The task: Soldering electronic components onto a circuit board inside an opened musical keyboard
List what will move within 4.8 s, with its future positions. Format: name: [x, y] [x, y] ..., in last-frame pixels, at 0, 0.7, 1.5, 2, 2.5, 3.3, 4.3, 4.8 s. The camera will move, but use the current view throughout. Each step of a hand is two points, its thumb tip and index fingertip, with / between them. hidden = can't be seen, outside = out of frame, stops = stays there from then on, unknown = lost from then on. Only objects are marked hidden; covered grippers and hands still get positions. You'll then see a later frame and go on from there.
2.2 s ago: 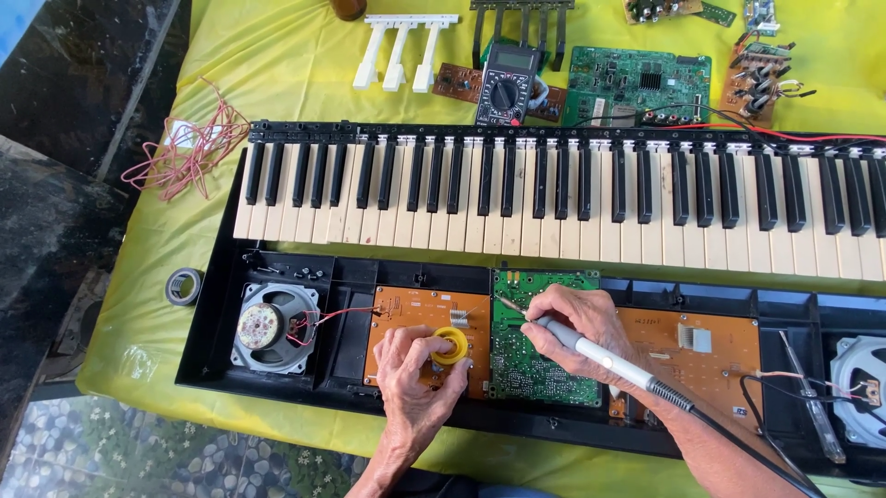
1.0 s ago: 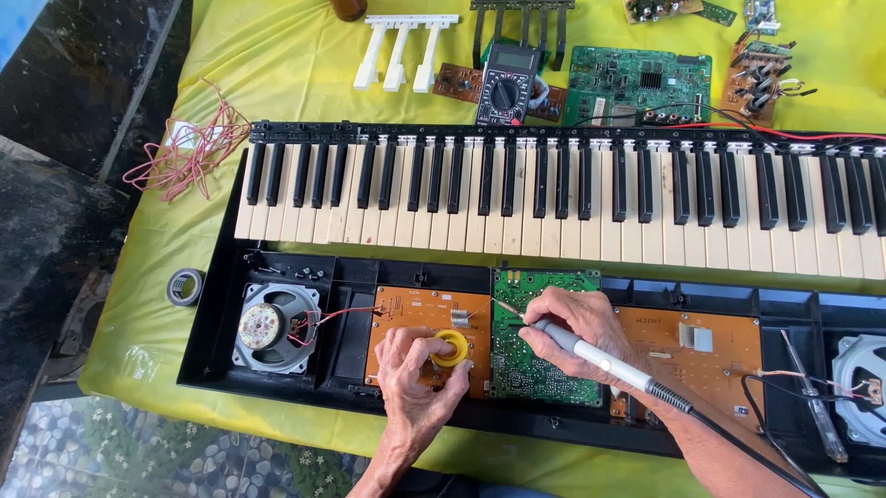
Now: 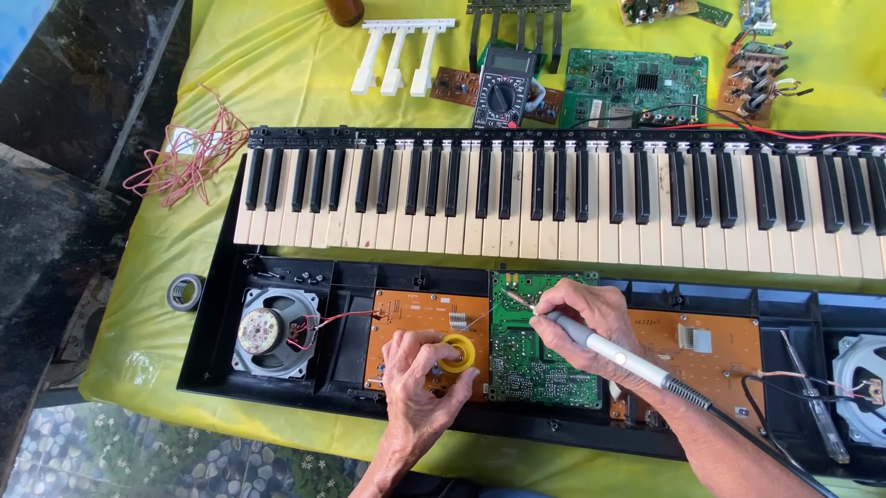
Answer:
right hand: [535, 319]/[542, 316] [529, 327]/[538, 322] [532, 326]/[542, 327] [533, 327]/[544, 329] [535, 326]/[545, 331] [536, 327]/[544, 329] [543, 322]/[551, 325] [551, 320]/[560, 325]

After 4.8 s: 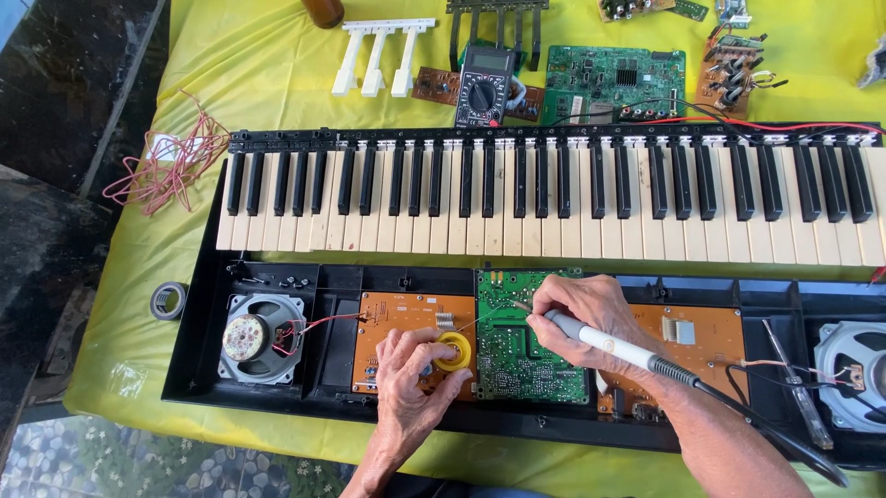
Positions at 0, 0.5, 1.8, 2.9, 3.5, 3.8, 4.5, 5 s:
white and grey soldering iron: [595, 338] [597, 336] [604, 330] [583, 328] [658, 304] [717, 279] [653, 228] [623, 262]
yellow solder wire spool: [451, 351] [453, 354] [452, 355] [448, 352] [469, 339] [529, 303] [472, 265] [469, 269]
left hand: [470, 367]/[452, 358] [472, 369]/[453, 359] [471, 370]/[454, 360] [465, 368]/[447, 358] [484, 354]/[469, 341] [536, 318]/[528, 307] [483, 283]/[476, 245] [478, 294]/[480, 251]
right hand: [534, 317]/[543, 321] [536, 319]/[543, 324] [543, 314]/[551, 319] [521, 305]/[532, 303] [578, 295]/[582, 292] [632, 258]/[637, 267] [586, 242]/[580, 248] [554, 276]/[562, 264]

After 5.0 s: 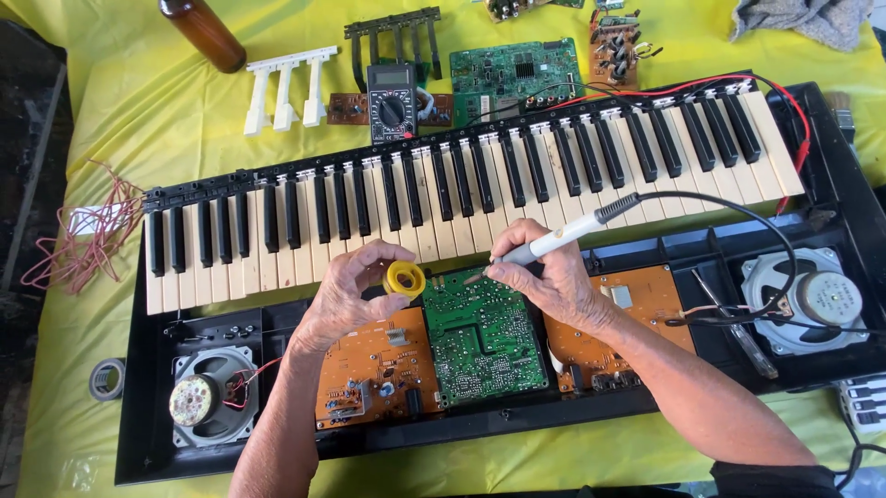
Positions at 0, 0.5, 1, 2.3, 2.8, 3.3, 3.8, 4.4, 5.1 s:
white and grey soldering iron: [548, 242] [534, 259] [539, 253] [550, 242] [548, 242] [554, 235] [557, 228] [565, 222] [564, 219]
yellow solder wire spool: [404, 279] [405, 262] [403, 259] [414, 262] [417, 264] [424, 264] [431, 267] [435, 269] [439, 271]
left hand: [417, 302]/[414, 259] [414, 282]/[412, 239] [412, 278]/[408, 236] [424, 284]/[416, 236] [426, 283]/[416, 239] [431, 283]/[421, 239] [441, 287]/[428, 242] [442, 288]/[431, 246] [447, 292]/[434, 247]
right hand: [488, 269]/[494, 256] [479, 277]/[487, 268] [484, 271]/[493, 264] [494, 256]/[502, 257] [494, 255]/[503, 256] [498, 249]/[510, 252] [505, 240]/[519, 247] [515, 234]/[528, 244] [517, 238]/[531, 249]

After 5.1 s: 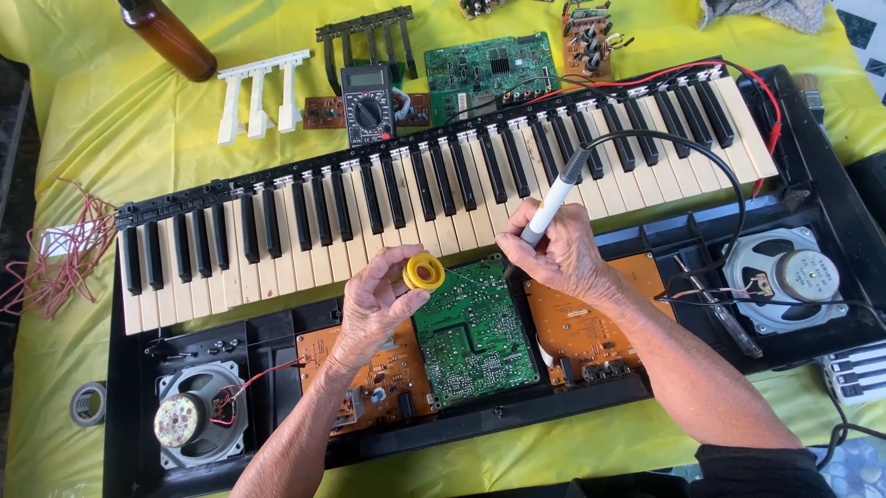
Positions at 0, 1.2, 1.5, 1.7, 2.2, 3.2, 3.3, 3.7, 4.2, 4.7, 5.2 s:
white and grey soldering iron: [545, 213] [539, 219] [538, 220] [537, 221] [534, 226] [528, 233] [530, 233] [523, 236] [516, 243] [516, 244] [511, 251]
yellow solder wire spool: [424, 273] [422, 272] [421, 273] [419, 273] [413, 273] [403, 271] [400, 269] [399, 271] [398, 272] [395, 271] [390, 269]
left hand: [433, 294]/[417, 248] [430, 292]/[417, 247] [430, 292]/[416, 248] [429, 292]/[415, 247] [424, 291]/[411, 246] [414, 289]/[403, 247] [411, 288]/[401, 245] [411, 288]/[400, 246] [411, 289]/[402, 248] [405, 287]/[398, 246] [399, 284]/[393, 245]
right hand: [500, 235]/[515, 245] [490, 236]/[504, 244] [488, 238]/[502, 245] [485, 240]/[501, 248] [480, 246]/[493, 250] [473, 255]/[483, 258] [474, 255]/[484, 255] [468, 262]/[479, 262] [464, 271]/[472, 268] [459, 276]/[466, 265] [456, 287]/[463, 274]

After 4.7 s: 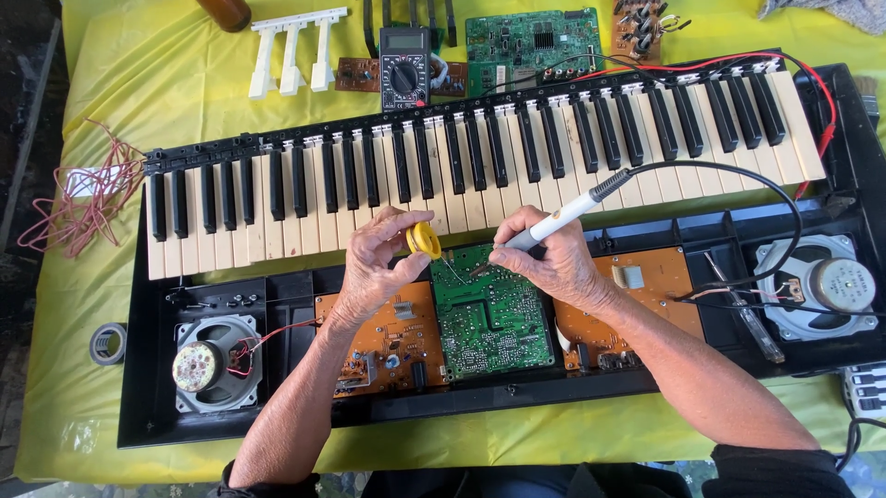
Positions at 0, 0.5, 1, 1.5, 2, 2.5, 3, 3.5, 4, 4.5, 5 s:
white and grey soldering iron: [550, 224] [543, 231] [598, 221] [676, 333] [704, 355] [690, 384] [617, 372] [599, 362] stops
yellow solder wire spool: [424, 241] [418, 238] [425, 235] [439, 250] [454, 255] [444, 361] [463, 363] [464, 350] [464, 349] [462, 352] [460, 356]
left hand: [432, 257]/[428, 215] [427, 253]/[423, 215] [425, 250]/[426, 206] [423, 259]/[440, 221] [452, 269]/[455, 223] [455, 394]/[434, 335] [478, 384]/[463, 369] [480, 363]/[463, 354] [481, 364]/[463, 354] [477, 367]/[461, 356] [474, 369]/[458, 360]
right hand: [488, 251]/[495, 241] [483, 262]/[491, 250] [531, 250]/[529, 244] [605, 327]/[607, 305] [629, 335]/[639, 319] [618, 360]/[628, 344] [559, 348]/[562, 334] [556, 347]/[551, 337] [553, 344]/[546, 333] [550, 349]/[546, 337] [553, 352]/[549, 339]

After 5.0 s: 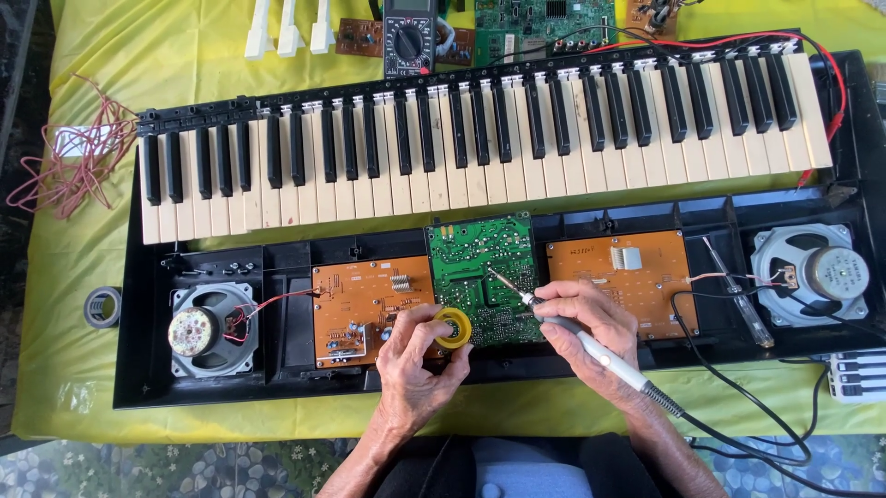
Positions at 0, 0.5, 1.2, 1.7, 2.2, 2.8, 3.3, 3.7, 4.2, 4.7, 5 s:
white and grey soldering iron: [587, 340] [585, 342] [600, 345] [591, 351] [585, 353] [588, 353] [608, 337] [602, 340] [599, 345] [602, 339] [603, 333]
left hand: [465, 341]/[450, 332] [460, 339]/[447, 331] [465, 346]/[450, 334] [463, 347]/[441, 325] [466, 348]/[444, 328] [466, 351]/[446, 327] [460, 352]/[433, 321] [458, 352]/[443, 323] stops
right hand: [544, 326]/[541, 314] [544, 329]/[539, 316] [545, 329]/[556, 315] [537, 341]/[547, 322] [545, 346]/[541, 325] [540, 341]/[544, 325] [551, 331]/[560, 308] [549, 332]/[556, 312] [551, 331]/[556, 319] [555, 329]/[554, 319] [553, 326]/[559, 308]

